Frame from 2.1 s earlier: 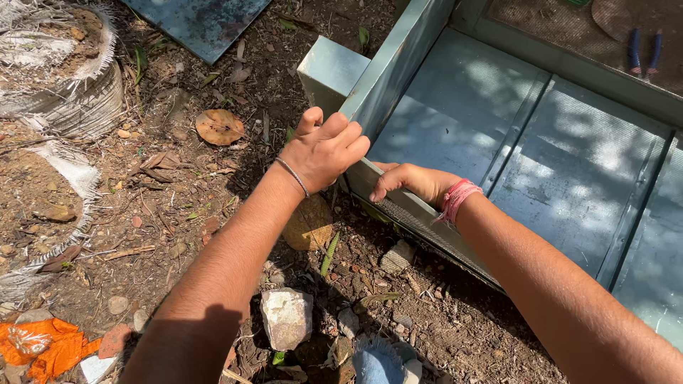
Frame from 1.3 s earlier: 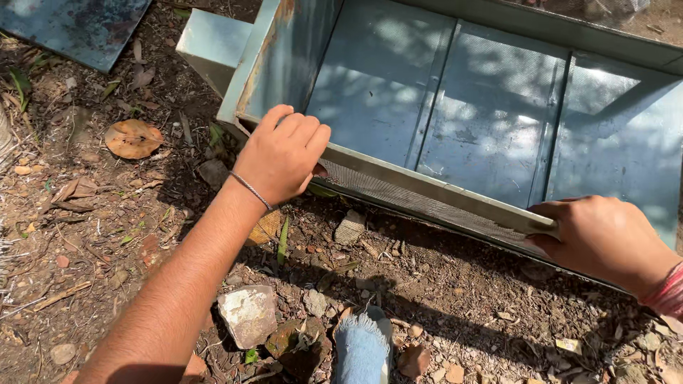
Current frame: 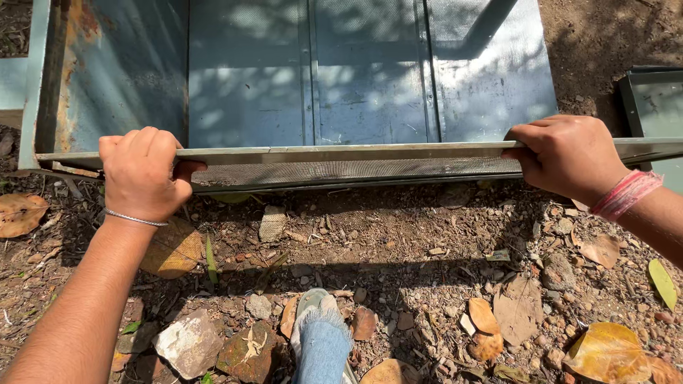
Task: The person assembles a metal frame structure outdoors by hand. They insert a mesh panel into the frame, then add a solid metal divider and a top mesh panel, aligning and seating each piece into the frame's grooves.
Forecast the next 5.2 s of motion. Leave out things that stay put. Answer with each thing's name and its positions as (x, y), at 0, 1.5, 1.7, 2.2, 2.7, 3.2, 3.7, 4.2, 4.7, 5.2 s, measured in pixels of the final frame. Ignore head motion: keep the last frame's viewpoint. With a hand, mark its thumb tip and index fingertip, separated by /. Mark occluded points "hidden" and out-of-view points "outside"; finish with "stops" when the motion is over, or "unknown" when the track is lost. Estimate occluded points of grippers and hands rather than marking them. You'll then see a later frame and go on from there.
green metal-framed mesh panel: (395, 165) (421, 166) (411, 168) (407, 173) (384, 166) (364, 171) (357, 168) (352, 169) (355, 172) (353, 165)
left hand: (203, 157)/(171, 159) (279, 98)/(287, 81) (178, 103)/(166, 92) (130, 136)/(25, 132) (93, 138)/(29, 165) (85, 155)/outside (39, 162)/(55, 155) (52, 169)/(57, 160) (72, 162)/(78, 143) (79, 148)/(75, 146)
right hand: (508, 153)/(517, 143) (568, 157)/(583, 144) (558, 168)/(581, 146) (502, 166)/(529, 142) (326, 182)/(358, 141) (331, 183)/(351, 147) (343, 186)/(357, 144) (341, 192)/(357, 149) (323, 192)/(331, 151) (327, 180)/(322, 156)

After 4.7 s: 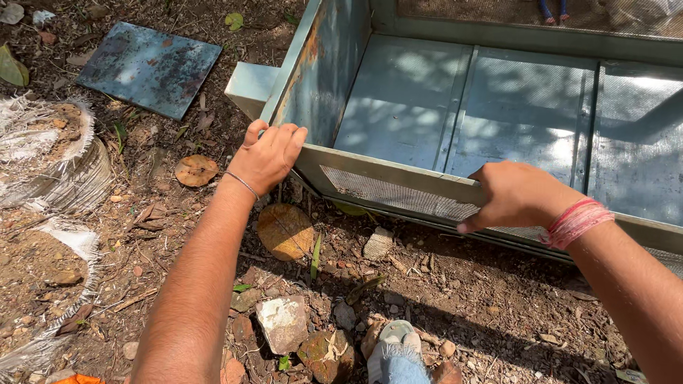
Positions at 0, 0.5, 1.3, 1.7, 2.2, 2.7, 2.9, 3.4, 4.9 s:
green metal-framed mesh panel: (496, 224) (492, 218) (497, 222) (490, 212) (477, 204) (437, 204) (435, 206) (446, 199) (424, 208)
left hand: (286, 143)/(297, 132) (287, 135)/(288, 133) (303, 157)/(283, 119) (257, 68)/(262, 74) (276, 95)/(250, 74) (270, 88)/(241, 73) (271, 77)/(240, 65) (285, 90)/(244, 74) (266, 140)/(268, 140)
right hand: (465, 230)/(480, 198) (466, 222)/(465, 200) (455, 224)/(459, 191) (436, 209)/(454, 190) (367, 29)/(366, 64) (294, 159)/(286, 147) (295, 168)/(288, 148) (327, 70)/(337, 100) (302, 175)/(300, 151)

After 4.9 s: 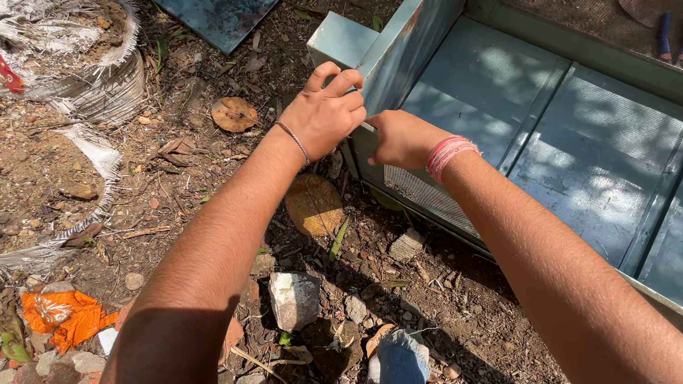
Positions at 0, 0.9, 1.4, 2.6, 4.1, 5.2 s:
green metal-framed mesh panel: (491, 240) (521, 256) (540, 261) (555, 273) (570, 257) (523, 261)
left hand: (346, 116)/(350, 118) (353, 123)/(353, 126) (351, 121)/(350, 125) (344, 117)/(353, 118) (343, 104)/(334, 80) (353, 53)/(343, 69)
right hand: (371, 165)/(373, 136) (370, 171)/(385, 149) (364, 172)/(372, 146) (399, 168)/(415, 156) (508, 222)/(540, 171) (389, 154)/(368, 124)

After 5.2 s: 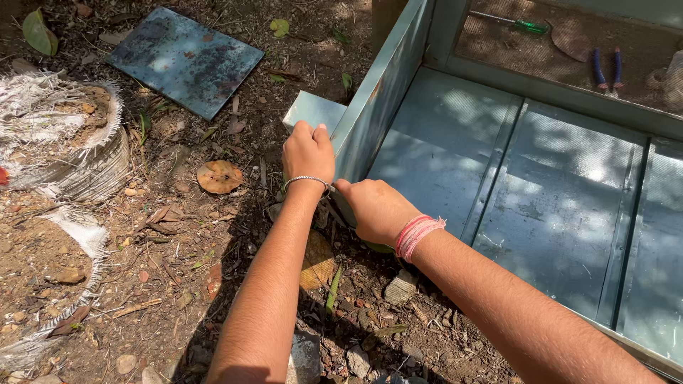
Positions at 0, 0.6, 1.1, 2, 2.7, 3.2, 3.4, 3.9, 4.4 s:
green metal-framed mesh panel: (512, 304) (564, 313) (575, 319) (632, 333) (660, 350) (673, 363) (666, 361) outside outside
left hand: (323, 127)/(316, 140) (325, 132)/(311, 137) (441, 143)/(442, 141) outside outside outside outside outside outside
right hand: (368, 216)/(345, 190) (392, 243)/(402, 210) (597, 273)/(577, 262) outside outside outside outside outside outside

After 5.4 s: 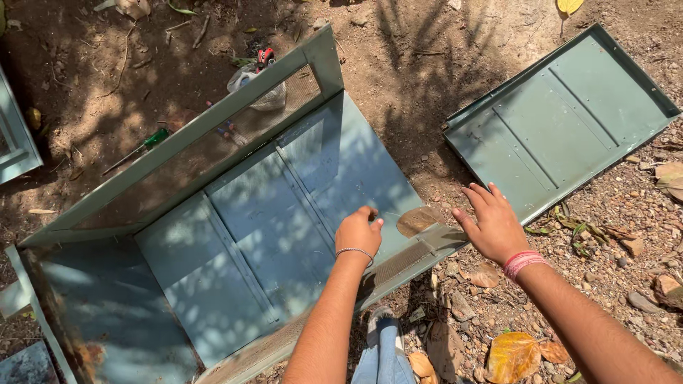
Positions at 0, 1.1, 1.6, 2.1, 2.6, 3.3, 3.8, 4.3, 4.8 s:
solid green metal divider tray: (560, 126) (560, 126) (521, 158) (448, 19) (390, 29) outside (75, 287) outside outside
left hand: (381, 220)/(374, 212) (416, 217)/(393, 224) (447, 233)/(435, 207) (379, 94)/(365, 70) (374, 107)/(354, 107) (218, 162)/(229, 95) outside/(62, 363) outside outside
right hand: (456, 211)/(466, 187) (504, 225)/(505, 233) (595, 234)/(546, 233) (584, 217)/(534, 220) (526, 203)/(503, 216) (590, 3)/(434, 83) (321, 237)/(318, 240) (215, 275)/(214, 287) (129, 352)/(168, 325)

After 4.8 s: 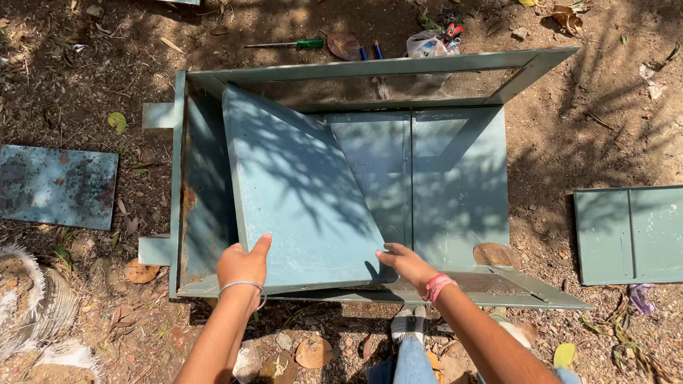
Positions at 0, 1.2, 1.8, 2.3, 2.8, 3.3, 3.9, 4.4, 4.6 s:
solid green metal divider tray: (299, 197) (329, 173) (336, 168) (329, 170) (296, 165) (309, 167) (314, 167) (312, 163) (306, 160)
left hand: (268, 236)/(253, 254) (348, 265)/(332, 275) (365, 268)/(353, 264) (338, 278)/(329, 273) (297, 276)/(288, 267) (309, 271)/(303, 268) (316, 273)/(308, 268) (318, 269)/(297, 250) (296, 260)/(277, 246)
right hand: (376, 255)/(384, 245) (396, 262)/(407, 244) (335, 211)/(357, 189) (317, 206)/(332, 188) (274, 204)/(289, 186) (291, 202)/(302, 191) (296, 203)/(305, 190) stops

